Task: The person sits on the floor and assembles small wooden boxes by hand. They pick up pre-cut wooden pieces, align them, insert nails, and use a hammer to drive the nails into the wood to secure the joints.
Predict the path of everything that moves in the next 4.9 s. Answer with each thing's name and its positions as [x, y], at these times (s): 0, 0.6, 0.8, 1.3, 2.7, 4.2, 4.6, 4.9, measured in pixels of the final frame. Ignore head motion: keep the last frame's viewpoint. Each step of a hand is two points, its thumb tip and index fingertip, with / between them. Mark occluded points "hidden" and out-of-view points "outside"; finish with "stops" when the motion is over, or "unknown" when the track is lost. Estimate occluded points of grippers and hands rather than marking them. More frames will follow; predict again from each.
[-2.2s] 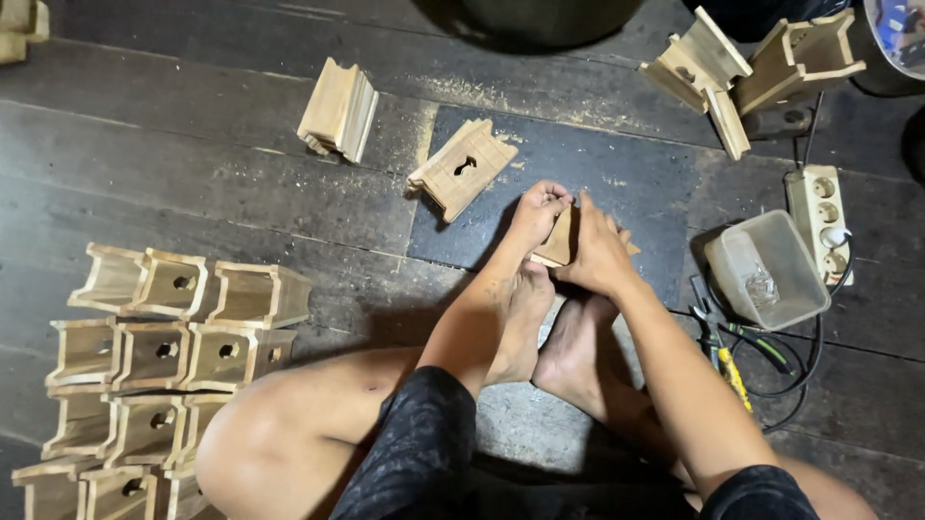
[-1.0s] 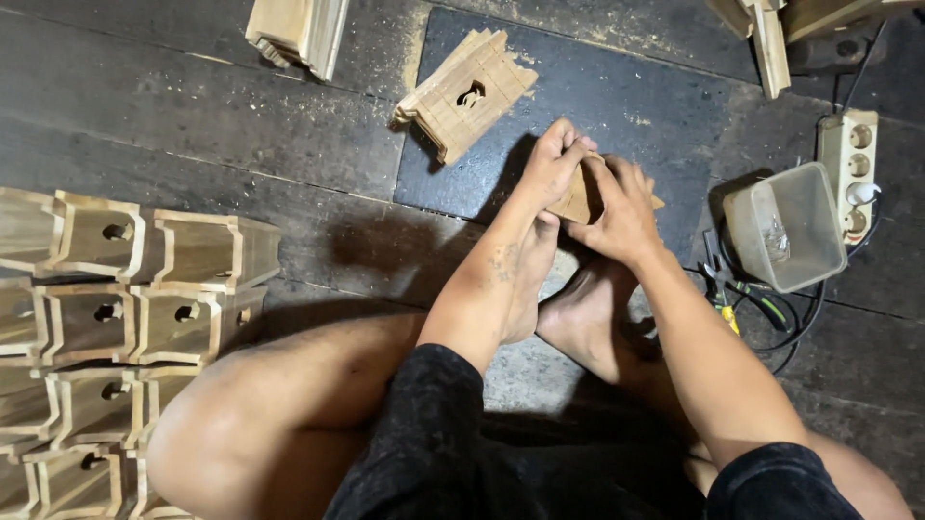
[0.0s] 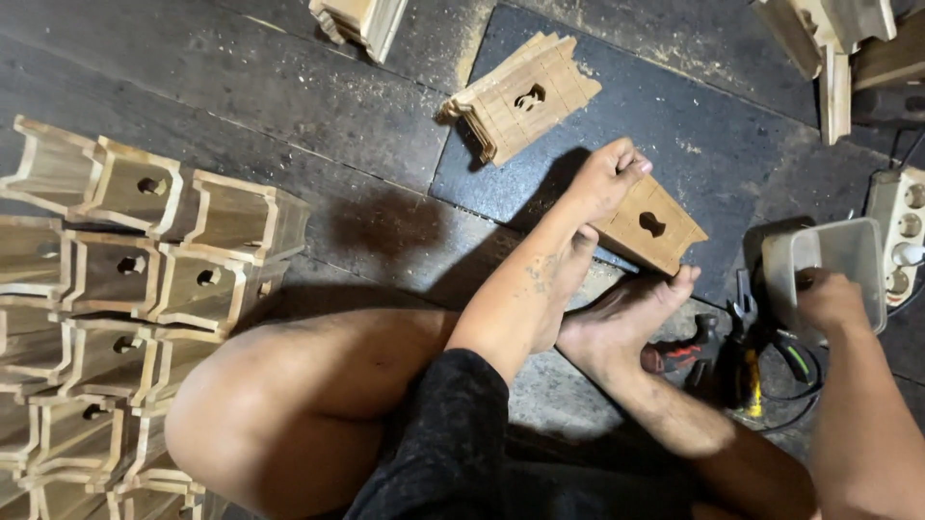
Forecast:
tapered wooden box with keyhole cutout: [645, 224] [652, 218] [654, 219] [655, 216] [633, 207] [650, 192] stops
left hand: [646, 165]/[616, 168] [658, 175]/[660, 160] [597, 237]/[663, 160] [574, 225]/[654, 141] [633, 154]/[626, 139] [668, 143]/[634, 142] stops
right hand: [788, 298]/[789, 286] [799, 287]/[777, 284] [794, 273]/[788, 280] [828, 281]/[830, 271] [711, 243]/[719, 240] [634, 209]/[647, 207] [628, 208]/[636, 206] [620, 205]/[627, 200]

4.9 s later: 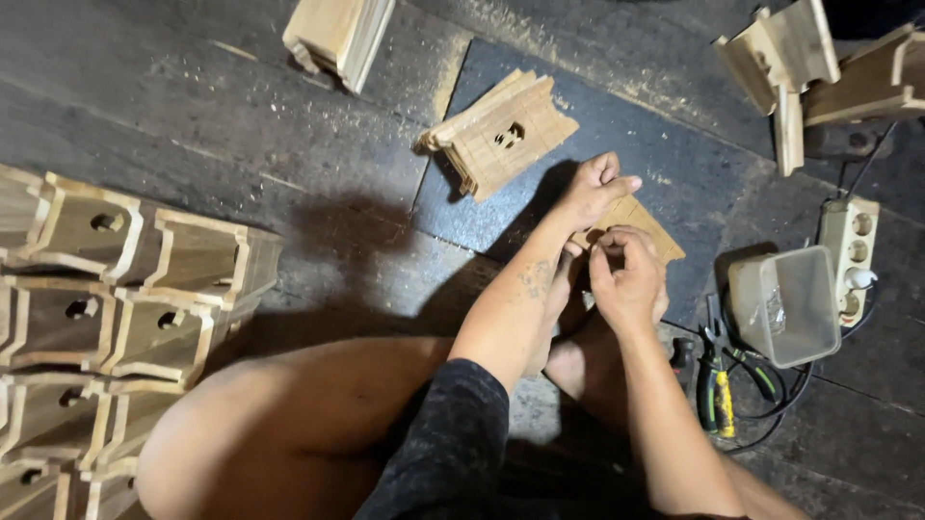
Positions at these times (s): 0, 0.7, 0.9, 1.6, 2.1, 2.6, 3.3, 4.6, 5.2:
claw hammer with red and black handle: [679, 357] [717, 356] [685, 309] [717, 322] [671, 295] [672, 288] [667, 279] [622, 211] [658, 239]
left hand: [638, 182]/[604, 182] [640, 180]/[604, 178] [637, 177]/[603, 180] [623, 166]/[594, 172] [611, 167]/[583, 177] [611, 166]/[584, 176] [614, 167]/[613, 169] [609, 179]/[595, 183] [613, 166]/[581, 180]
right hand: [596, 246]/[603, 241] [683, 363]/[734, 345] [657, 337]/[708, 291] [689, 341]/[723, 315] [652, 314]/[680, 284] [644, 313]/[685, 285] [635, 305]/[686, 276] [599, 244]/[642, 215] [615, 258]/[671, 233]

